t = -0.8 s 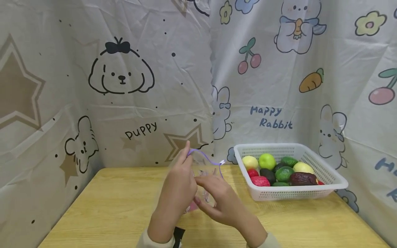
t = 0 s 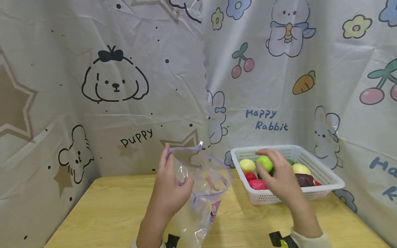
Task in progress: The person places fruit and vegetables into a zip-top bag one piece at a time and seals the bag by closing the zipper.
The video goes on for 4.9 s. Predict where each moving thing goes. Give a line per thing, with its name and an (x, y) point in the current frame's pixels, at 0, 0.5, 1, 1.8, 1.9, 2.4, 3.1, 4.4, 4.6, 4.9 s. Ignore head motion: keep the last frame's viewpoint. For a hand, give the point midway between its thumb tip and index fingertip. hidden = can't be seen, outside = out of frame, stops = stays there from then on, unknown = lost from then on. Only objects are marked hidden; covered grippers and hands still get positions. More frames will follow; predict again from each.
clear zip-top bag with purple zipper: (200, 194) (210, 193) (213, 194) (208, 197) (209, 196) (206, 176) (209, 182) (223, 195) (220, 191) (209, 188)
dark maroon wrinkled fruit: (303, 180) (296, 179) (289, 175) (229, 189) (224, 195) (217, 188) (207, 184) hidden hidden hidden
left hand: (178, 164) (197, 170) (205, 177) (208, 170) (208, 167) (198, 162) (193, 166) (211, 172) (209, 170) (197, 163)
right hand: (249, 161) (288, 176) (279, 172) (227, 178) (226, 182) (219, 179) (224, 176) (207, 200) unknown

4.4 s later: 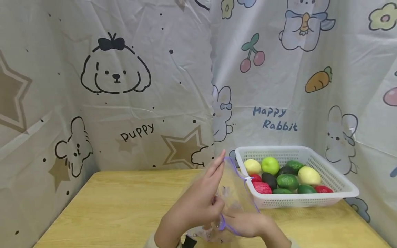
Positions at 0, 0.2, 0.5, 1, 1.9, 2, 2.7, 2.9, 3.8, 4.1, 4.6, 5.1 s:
clear zip-top bag with purple zipper: (226, 200) (223, 195) (212, 192) (197, 185) (200, 183) (200, 183) (197, 182) (196, 181) (212, 187) stops
large pinkish-red wrinkled fruit: (262, 188) (262, 188) (262, 188) (262, 188) (261, 186) (261, 186) (259, 186) (258, 185) (244, 157) (228, 171) (201, 214) (201, 214)
left hand: (215, 174) (213, 172) (200, 164) (180, 158) (184, 158) (184, 159) (181, 159) (179, 160) (198, 161) (199, 162) stops

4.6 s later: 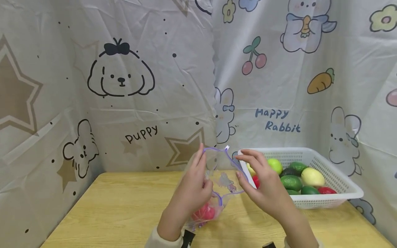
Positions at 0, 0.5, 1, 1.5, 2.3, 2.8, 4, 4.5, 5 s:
green avocado: (291, 183) (291, 183) (286, 181) (284, 183) (282, 189) (283, 189) (281, 188) (268, 186) (251, 173)
right hand: (232, 164) (273, 158) (278, 175) (274, 182) (275, 184) (274, 185) (265, 182) (258, 170) (247, 161)

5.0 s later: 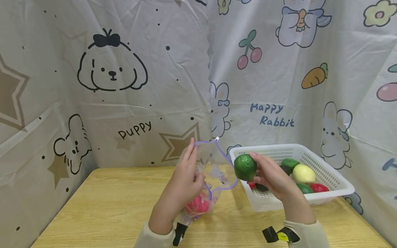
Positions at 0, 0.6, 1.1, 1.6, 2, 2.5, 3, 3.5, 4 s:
green avocado: (245, 167) (245, 157) (228, 165) (207, 192) stops
green avocado: (268, 194) (268, 194) (268, 194) (268, 194) (268, 194) (278, 181) (278, 186) stops
right hand: (241, 156) (242, 147) (230, 155) (244, 153) (266, 161) (270, 175) (269, 183) stops

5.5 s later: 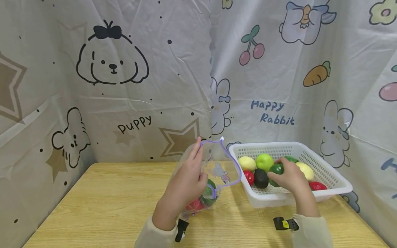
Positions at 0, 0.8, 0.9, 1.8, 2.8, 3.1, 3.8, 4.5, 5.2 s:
green avocado: (277, 174) (265, 159) (263, 159) (249, 162) (232, 173) (232, 174) (211, 175) (207, 185) (204, 181)
right hand: (265, 167) (256, 153) (253, 152) (239, 157) (222, 169) (222, 170) (222, 169) (230, 161) (257, 159)

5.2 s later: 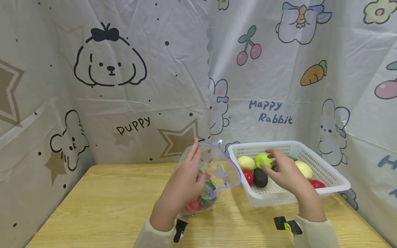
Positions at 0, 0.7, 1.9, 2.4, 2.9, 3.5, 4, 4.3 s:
small glossy red fruit: (316, 184) hidden (304, 185) hidden hidden (273, 187) (272, 183) (271, 170)
smooth dark green avocado: (297, 185) (297, 185) (297, 185) (297, 185) (273, 187) (259, 189) stops
right hand: (255, 158) (288, 175) (298, 180) unknown

